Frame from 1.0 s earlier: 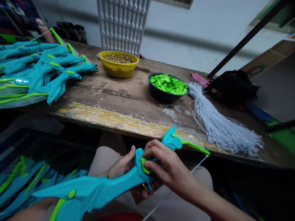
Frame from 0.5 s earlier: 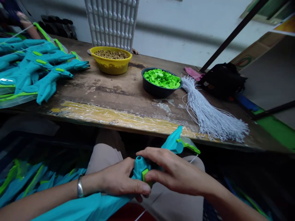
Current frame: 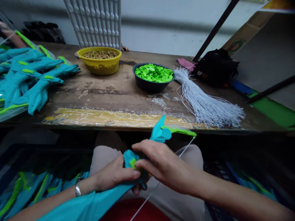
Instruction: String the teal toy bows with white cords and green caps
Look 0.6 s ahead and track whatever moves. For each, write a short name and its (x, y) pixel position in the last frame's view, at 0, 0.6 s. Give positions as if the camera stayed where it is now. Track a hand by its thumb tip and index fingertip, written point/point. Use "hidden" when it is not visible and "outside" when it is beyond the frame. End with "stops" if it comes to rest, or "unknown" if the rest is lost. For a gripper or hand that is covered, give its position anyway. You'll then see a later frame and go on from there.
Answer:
teal toy bow with green limbs: (130, 170) (121, 158)
green hexagonal cap: (134, 163) (117, 168)
left hand: (142, 176)/(144, 178) (122, 178)/(132, 153)
right hand: (138, 163)/(132, 153) (125, 179)/(129, 146)

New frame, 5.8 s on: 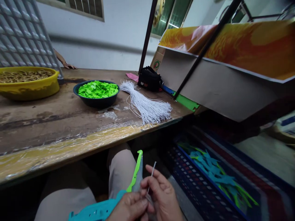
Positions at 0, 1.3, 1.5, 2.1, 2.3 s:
white cord: (151, 177) (151, 205) (154, 209) hidden hidden
right hand: (149, 174)/(145, 169) (146, 170)/(141, 163) (153, 167)/(147, 153) (149, 172)/(140, 155) (148, 172)/(138, 163)

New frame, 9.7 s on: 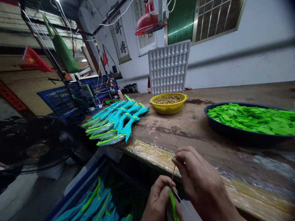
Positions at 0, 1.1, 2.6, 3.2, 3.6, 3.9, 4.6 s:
white cord: (181, 201) outside (191, 211) (191, 215) outside outside (195, 209)
right hand: (177, 161)/(175, 168) (183, 194)/(178, 198) (189, 195)/(192, 204) (191, 197)/(184, 199) (195, 197)/(192, 204) (191, 201)/(186, 196) (208, 209)/(205, 216)

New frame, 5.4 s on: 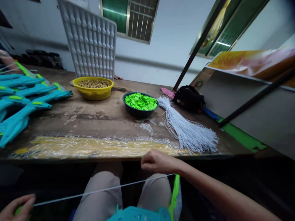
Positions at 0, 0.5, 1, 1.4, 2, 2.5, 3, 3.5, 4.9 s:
teal toy bow with green limbs: hidden hidden hidden (75, 157) (90, 143) (104, 141) (105, 147) (104, 145) (90, 143)
white cord: hidden hidden hidden (34, 149) (50, 139) (53, 145) (39, 153) (70, 140) (122, 130)
green hexagonal cap: hidden hidden hidden hidden (125, 119) (109, 141) (113, 146) (107, 147) hidden
right hand: (144, 165)/(145, 171) (129, 102)/(131, 101) (135, 104)/(136, 101) (138, 103)/(140, 101) (123, 120)/(125, 118) (113, 139)/(112, 144) (115, 147)/(114, 130) (108, 149)/(113, 145) (96, 147)/(90, 140)

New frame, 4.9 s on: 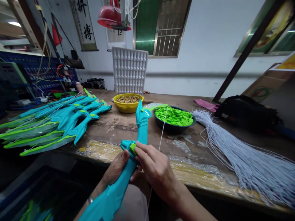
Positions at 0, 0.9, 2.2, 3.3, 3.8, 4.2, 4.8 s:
teal toy bow with green limbs: (131, 153) (137, 157) (142, 182) (143, 175) (144, 170) (138, 173) (130, 177)
white cord: (160, 146) (165, 151) (199, 147) (183, 153) (173, 156) (179, 153) (170, 154)
green hexagonal cap: (133, 148) (138, 152) (144, 195) (144, 186) (147, 176) (139, 181) (132, 185)
left hand: (128, 150)/(139, 163) (144, 157)/(144, 162) unknown
right hand: (138, 158)/(134, 151) (147, 169)/(139, 161) (148, 213)/(169, 158) (156, 194)/(151, 184) (157, 186)/(147, 174) (145, 185)/(149, 158) (140, 189)/(147, 163)

